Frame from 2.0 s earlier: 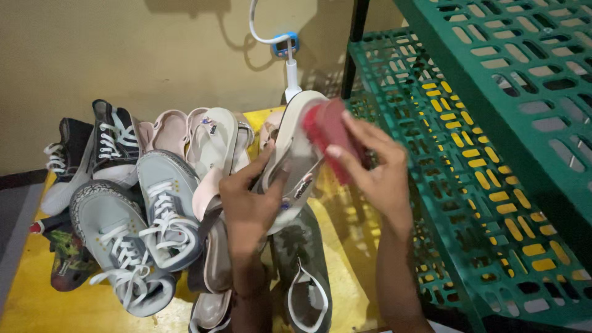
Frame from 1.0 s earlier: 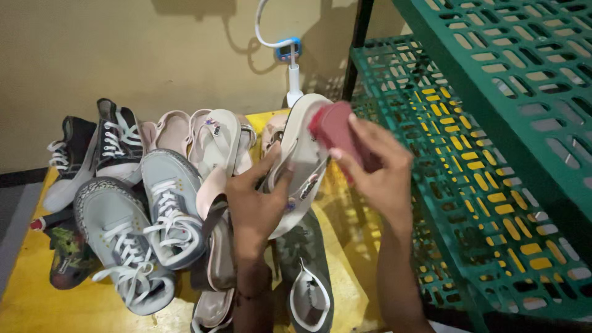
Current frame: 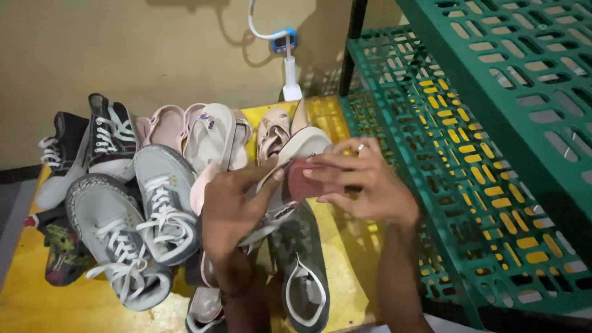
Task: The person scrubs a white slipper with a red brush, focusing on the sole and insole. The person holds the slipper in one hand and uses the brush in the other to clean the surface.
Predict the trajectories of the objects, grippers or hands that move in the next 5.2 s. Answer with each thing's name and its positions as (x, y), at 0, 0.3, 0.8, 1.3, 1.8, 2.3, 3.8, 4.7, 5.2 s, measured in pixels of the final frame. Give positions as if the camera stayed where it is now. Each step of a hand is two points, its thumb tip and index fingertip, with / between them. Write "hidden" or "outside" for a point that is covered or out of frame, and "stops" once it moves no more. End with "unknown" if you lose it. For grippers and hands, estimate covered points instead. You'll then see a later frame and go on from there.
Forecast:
white slipper with cartoon charm: (282, 183) (274, 211) (258, 110) (257, 130) (259, 140) (247, 136) (273, 156) (283, 169) (269, 145)
red scrub brush: (310, 179) (312, 208) (329, 148) (307, 152) (309, 169) (327, 186) (320, 159) (327, 138) (324, 165)
left hand: (279, 175)/(274, 162) (280, 198)/(276, 184) (223, 143)/(218, 127) (231, 138)/(229, 123) (236, 134)/(232, 122) (217, 137)/(205, 124) (237, 138)/(243, 128) (255, 145)/(259, 132) (229, 135)/(224, 124)
right hand: (325, 204)/(310, 176) (323, 228)/(300, 201) (326, 164)/(330, 121) (303, 179)/(303, 133) (305, 197)/(303, 152) (339, 206)/(324, 174) (326, 177)/(326, 131) (334, 165)/(343, 121) (333, 180)/(332, 140)

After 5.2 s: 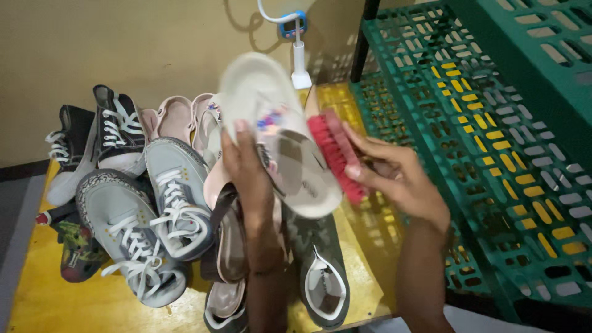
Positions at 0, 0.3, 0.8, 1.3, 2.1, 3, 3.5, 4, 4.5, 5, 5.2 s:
white slipper with cartoon charm: (279, 137) (319, 135) (463, 137) outside (487, 236) stops
white slipper with cartoon charm: (212, 131) (212, 131) (212, 131) (212, 131) (212, 131) (218, 124) (181, 80) (259, 112) (275, 144) (278, 124) (290, 126)
red scrub brush: (338, 155) (391, 146) (575, 243) (553, 291) (381, 126) (240, 113) (266, 120) (305, 112) (315, 104) (324, 93) (328, 87)
left hand: (237, 127)/(231, 117) (270, 125)/(275, 113) (384, 122)/(370, 101) outside/(587, 182) (259, 125)/(243, 125) (208, 121)/(204, 120) (166, 88)/(149, 81) (242, 120)/(236, 93) (266, 157)/(245, 121) (284, 145)/(252, 106) (298, 172)/(277, 102)
right hand: (348, 171)/(345, 129) (360, 178)/(398, 114) (515, 235)/outside (501, 265)/(557, 263) (401, 127)/(387, 115) (238, 116)/(246, 88) (264, 128)/(269, 91) (305, 136)/(314, 75) (315, 132)/(334, 77) (315, 120)/(338, 69) (318, 116)/(346, 71)

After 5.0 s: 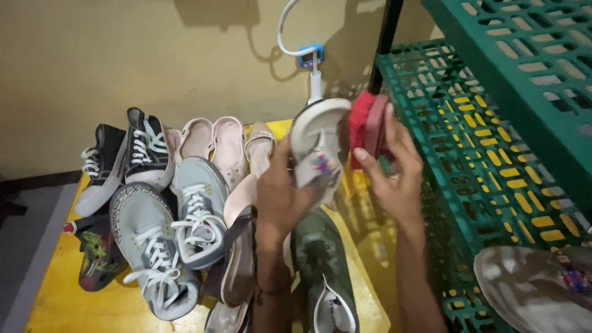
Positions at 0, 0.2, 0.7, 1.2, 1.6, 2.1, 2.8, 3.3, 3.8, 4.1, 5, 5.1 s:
white slipper with cartoon charm: (319, 153) (333, 156) (329, 172) (315, 166) (318, 164) (320, 165) (323, 179) (314, 170) (317, 168) (320, 169) (324, 176) (320, 177)
red scrub brush: (368, 128) (371, 121) (372, 129) (345, 150) (350, 142) (353, 145) (355, 147) (350, 138) (351, 144) (361, 142) (367, 142) (358, 145)
left hand: (325, 173)/(297, 135) (341, 202)/(324, 134) (332, 177)/(322, 137) (326, 175)/(305, 132) (325, 174)/(305, 131) (330, 175)/(308, 132) (336, 178)/(318, 136) (324, 173)/(304, 134) (329, 172)/(307, 132) (332, 177)/(312, 135) (325, 190)/(317, 145) (320, 185)/(313, 139)
right hand: (357, 152)/(384, 107) (359, 148)/(390, 108) (372, 159)/(391, 118) (350, 181)/(356, 139) (358, 177)/(370, 134) (357, 177)/(372, 133) (363, 183)/(372, 139) (352, 173)/(367, 129) (356, 177)/(367, 133) (362, 172)/(378, 126) (368, 175)/(383, 128) (359, 179)/(376, 133)

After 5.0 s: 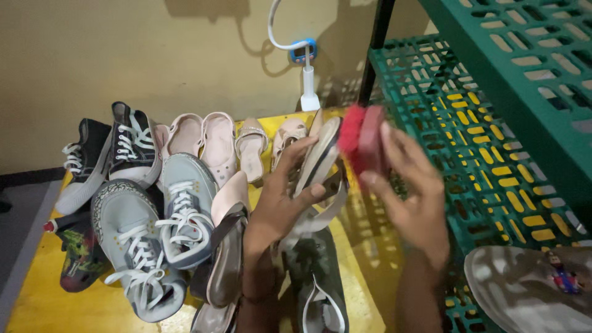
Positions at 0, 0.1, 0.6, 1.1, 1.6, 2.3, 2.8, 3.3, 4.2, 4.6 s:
white slipper with cartoon charm: (319, 176) (315, 177) (309, 176) (297, 175) (288, 173) (294, 172) (303, 167) (292, 157) (320, 201) (316, 198)
red scrub brush: (364, 141) (354, 144) (344, 142) (349, 158) (344, 162) (360, 171) (362, 157) (350, 160) (356, 148) (366, 138)
left hand: (320, 191)/(312, 143) (314, 186)/(308, 137) (302, 158)/(299, 140) (265, 151)/(269, 139) (227, 153)/(241, 133) (231, 147)/(247, 130) (253, 148)/(293, 130) (297, 160)/(298, 140) (303, 173)/(310, 176) (300, 172)/(313, 172)
right hand: (364, 175)/(381, 126) (355, 179)/(373, 131) (349, 172)/(359, 129) (352, 184)/(355, 137) (353, 191)/(352, 145) (340, 217)/(356, 137) (358, 177)/(365, 130) (347, 176)/(348, 130) (375, 171)/(371, 145) (386, 164)/(380, 137)

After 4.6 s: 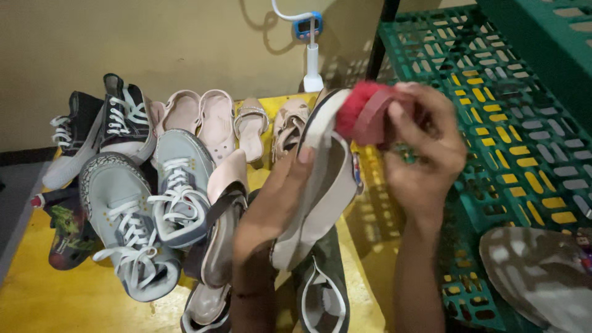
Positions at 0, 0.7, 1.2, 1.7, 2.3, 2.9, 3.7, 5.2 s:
white slipper with cartoon charm: (317, 180) (321, 175) (323, 177) (317, 173) (328, 182) (315, 178) (323, 167) (314, 159)
red scrub brush: (375, 115) (366, 127) (387, 115) (369, 116) (371, 131) (375, 118) (371, 121) (359, 143)
left hand: (301, 152)/(315, 154) (315, 148)/(325, 138) (315, 150)/(325, 161) (306, 148)/(320, 146) (327, 152)/(326, 133) (314, 161)/(313, 132) (329, 159)/(315, 116) (344, 173)/(308, 109)
right hand: (395, 144)/(391, 112) (381, 150)/(380, 124) (390, 138)/(393, 114) (382, 141)/(385, 112) (379, 145)/(385, 119) (377, 142)/(389, 106) (369, 151)/(390, 107) (356, 175)/(369, 120)

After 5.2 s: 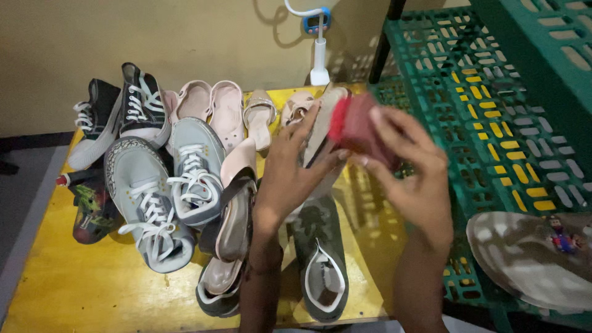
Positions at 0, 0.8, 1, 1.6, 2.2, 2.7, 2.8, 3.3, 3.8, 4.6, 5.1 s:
white slipper with cartoon charm: (321, 143) (321, 141) (324, 137) (310, 150) (317, 148) (316, 138) (311, 131) (301, 140) (314, 156) (295, 117) (302, 126)
red scrub brush: (363, 130) (363, 130) (379, 108) (354, 127) (349, 133) (376, 112) (368, 114) (365, 121) (367, 112) (359, 123) (355, 121)
left hand: (348, 157)/(317, 98) (329, 160)/(316, 99) (322, 165)/(313, 103) (305, 164)/(314, 116) (318, 153)/(312, 116) (307, 145)/(300, 115) (302, 135)/(284, 102) (287, 137)/(276, 112) (298, 153)/(285, 115) (286, 124)/(265, 96) (288, 122)/(270, 96)
right hand: (359, 159)/(372, 109) (363, 160)/(381, 108) (372, 143)/(396, 91) (358, 164)/(372, 116) (355, 167)/(361, 115) (376, 141)/(393, 89) (369, 142)/(382, 91) (364, 149)/(372, 101) (368, 144)/(388, 88) (363, 157)/(372, 101) (355, 151)/(365, 103)

